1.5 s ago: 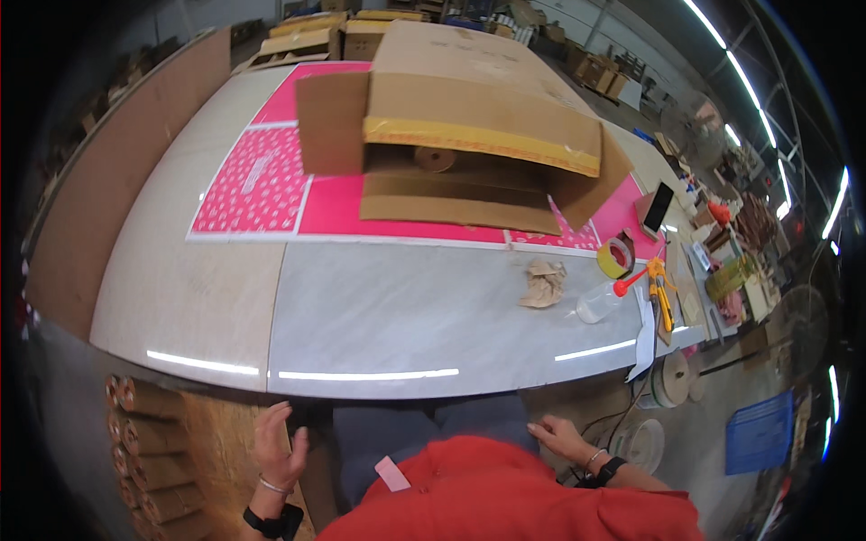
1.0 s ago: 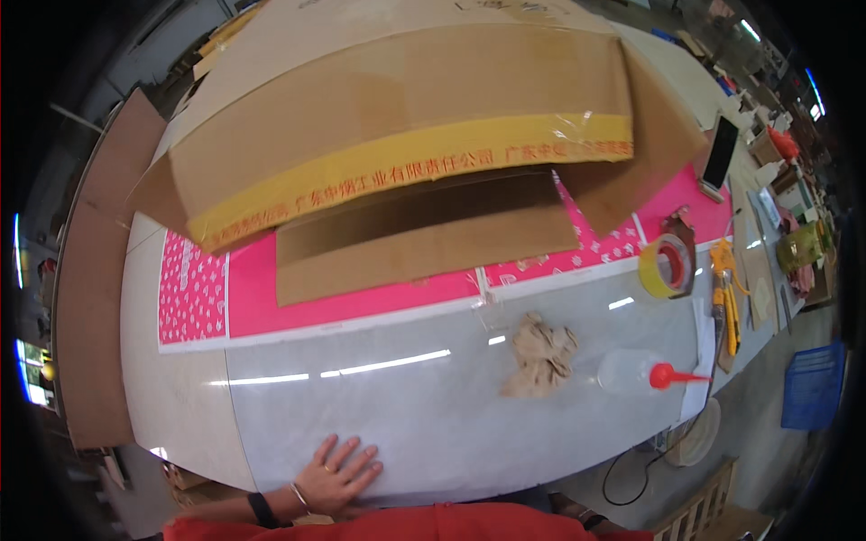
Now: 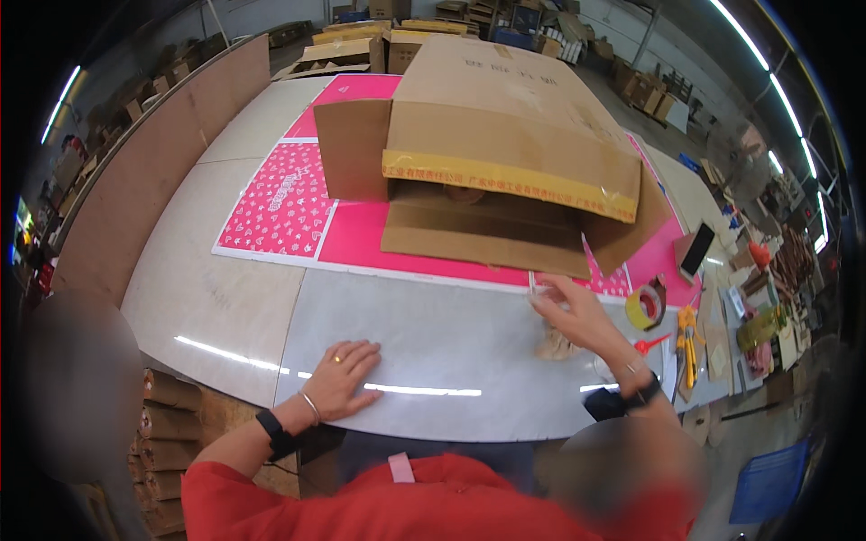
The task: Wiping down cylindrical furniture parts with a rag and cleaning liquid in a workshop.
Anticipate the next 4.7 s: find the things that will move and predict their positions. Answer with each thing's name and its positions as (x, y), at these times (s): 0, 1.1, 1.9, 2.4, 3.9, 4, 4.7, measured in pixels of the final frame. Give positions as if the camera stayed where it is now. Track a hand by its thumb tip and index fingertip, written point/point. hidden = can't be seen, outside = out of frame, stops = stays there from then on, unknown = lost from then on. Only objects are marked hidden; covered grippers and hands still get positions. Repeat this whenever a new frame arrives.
wooden cylinder with metal brackets: (464, 193) hidden (454, 367) (462, 368) (452, 376) (452, 375) (463, 371)
brown cardboard sleeve: (464, 193) (463, 313) (453, 361) (462, 361) (478, 278) stops
beige rag: (555, 344) (555, 344) (555, 344) (555, 344) (568, 341) (568, 340) (464, 327)
left hand: (380, 397)/(380, 361) (389, 367)/(384, 342) (433, 369)/(414, 334) (433, 351)/(413, 361) (459, 417)/(441, 345) (459, 417)/(441, 344) (471, 408)/(452, 344)
right hand: (537, 303)/(543, 280) (468, 324)/(481, 286) (484, 366)/(490, 379) (496, 362)/(507, 374) (553, 357)/(570, 331) (554, 357)/(569, 331) (468, 347)/(473, 341)

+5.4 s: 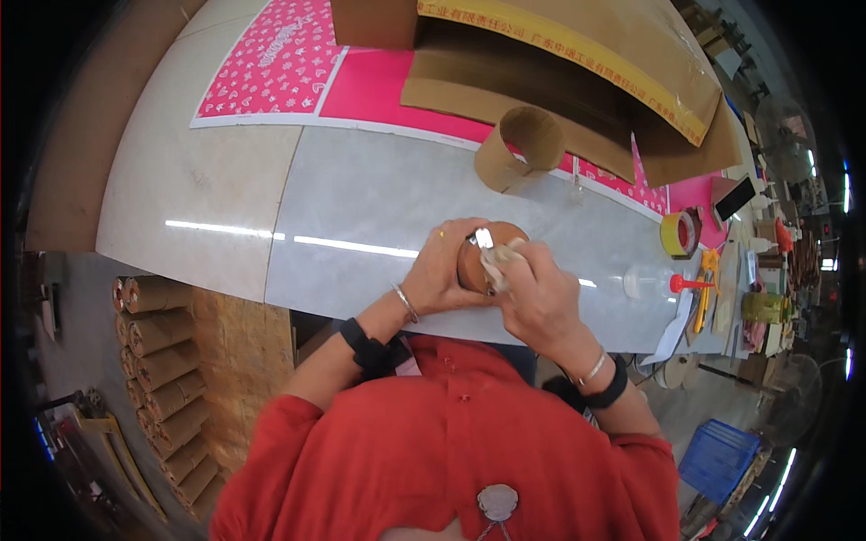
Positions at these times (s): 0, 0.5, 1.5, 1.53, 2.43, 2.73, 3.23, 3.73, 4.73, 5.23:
beige rag: (501, 264) (470, 258) (545, 284) (542, 284) (529, 281) (530, 280) (528, 281) (528, 280) (461, 260) (472, 207)
left hand: (494, 297)/(483, 222) (488, 295)/(475, 221) (478, 297)/(460, 226) (476, 297)/(460, 226) (467, 288)/(463, 226) (471, 287)/(464, 230) (470, 289)/(462, 231) (477, 294)/(483, 250) (472, 297)/(459, 223) (484, 297)/(468, 226)
right hand: (496, 276)/(506, 266) (468, 265)/(473, 249) (547, 266)/(550, 268) (542, 268)/(546, 268) (520, 269)/(530, 263) (521, 271)/(531, 263) (520, 270)/(532, 262) (521, 271)/(531, 262) (475, 253)/(483, 237) (473, 222)/(482, 213)

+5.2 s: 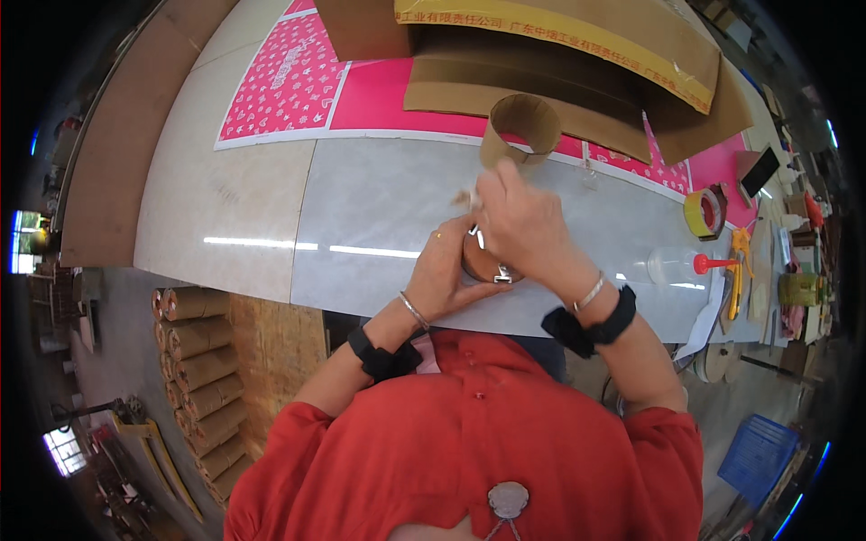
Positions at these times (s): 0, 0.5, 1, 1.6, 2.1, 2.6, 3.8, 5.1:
wooden cylinder with metal brackets: (487, 256) (491, 247) (491, 243) (505, 236) (495, 241) (512, 242) (531, 247) (529, 252)
beige rag: (472, 200) (540, 263) (541, 216) (567, 231) (537, 218) (471, 270) (482, 249) (502, 254)
left hand: (502, 292)/(480, 221) (498, 290)/(475, 220) (496, 285)/(473, 219) (506, 278)/(475, 216) (501, 280)/(465, 222) (500, 286)/(474, 230) (495, 286)/(494, 230) (513, 295)/(491, 238)
right hand: (480, 216)/(488, 207) (533, 261)/(541, 240) (544, 210)/(556, 202) (566, 224)/(580, 207) (528, 227)/(537, 223) (493, 258)/(498, 253) (503, 244)/(513, 243) (515, 247)/(520, 243)

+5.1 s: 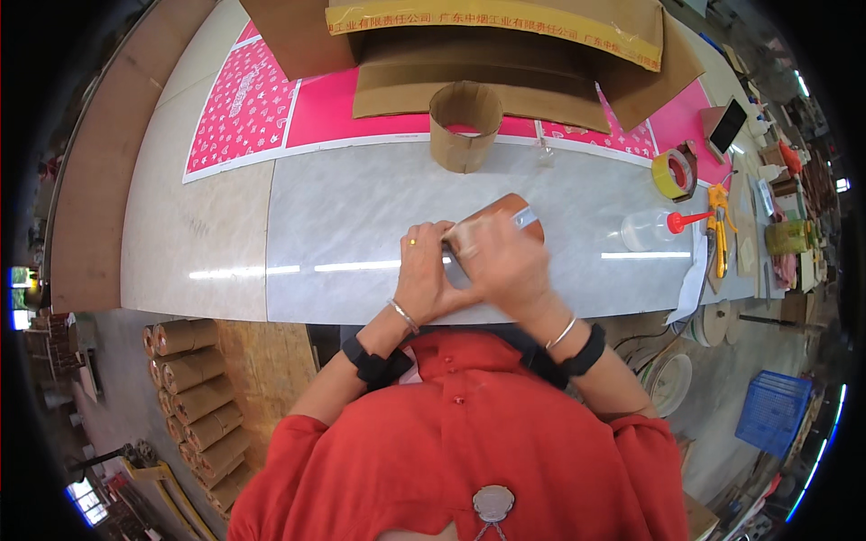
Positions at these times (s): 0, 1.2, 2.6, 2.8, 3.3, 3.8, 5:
beige rag: (464, 241) (528, 199) (441, 234) (538, 202) (525, 197) hidden (535, 216)
left hand: (485, 282)/(455, 228) (490, 299)/(460, 230) (467, 274)/(463, 218) (477, 286)/(465, 220) (481, 280)/(461, 215) (478, 284)/(460, 225) (489, 291)/(466, 229)
right hand: (476, 232)/(480, 226) (529, 201)/(538, 199) (469, 233)/(473, 226) (533, 197)/(540, 195) (507, 209)/(517, 202) (491, 217)/(497, 216) (515, 216)/(522, 208)

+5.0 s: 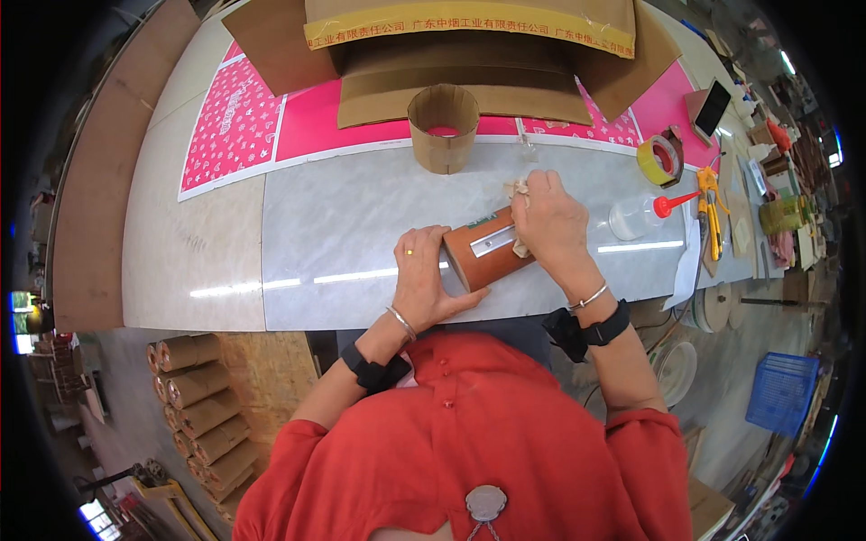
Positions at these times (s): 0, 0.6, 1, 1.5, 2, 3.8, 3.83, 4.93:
wooden cylinder with metal brackets: (487, 249) (496, 252) (462, 228) (467, 234) (475, 230) stops
beige rag: (520, 211) (531, 220) (545, 211) (486, 229) (482, 239) (459, 255) (449, 249) (484, 227)
left hand: (480, 288)/(452, 229) (478, 289)/(457, 225) (479, 269)/(444, 187) (486, 265)/(460, 199) (491, 267)/(462, 200) (496, 276)/(465, 210) (496, 276)/(464, 211) (501, 270)/(466, 202)
right hand: (500, 213)/(506, 204) (532, 192)/(543, 196) (538, 193)/(548, 201) (472, 220)/(480, 210) (477, 245)/(483, 237) (471, 245)/(476, 232) (465, 238)/(470, 227) (481, 229)/(491, 192)

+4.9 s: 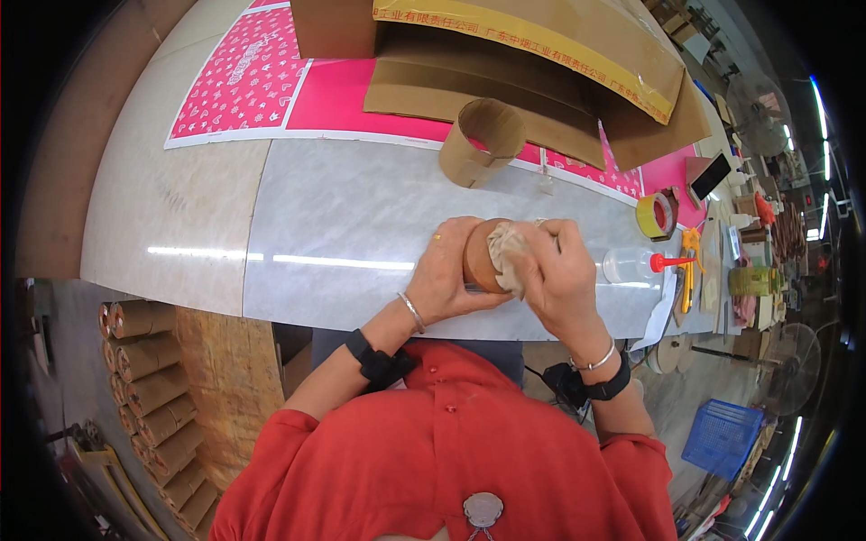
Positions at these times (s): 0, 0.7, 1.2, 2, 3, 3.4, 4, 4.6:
wooden cylinder with metal brackets: (490, 256) (497, 255) (540, 260) stops
beige rag: (509, 254) (556, 228) (574, 275) (592, 283) (611, 282) (600, 258) (592, 269) (599, 291)
left hand: (505, 295)/(487, 223) (501, 296)/(485, 223) (550, 301)/(567, 245) (593, 227)/(578, 246) (601, 296)/(595, 246) (591, 269)/(585, 262) (581, 229)/(590, 236) (578, 248)/(571, 236)
right hand: (505, 255)/(523, 222) (566, 202)/(562, 206) (606, 268)/(577, 237) (631, 286)/(614, 262) (625, 290)/(628, 257) (644, 275)/(622, 261) (623, 275)/(612, 268) (607, 302)/(608, 281)

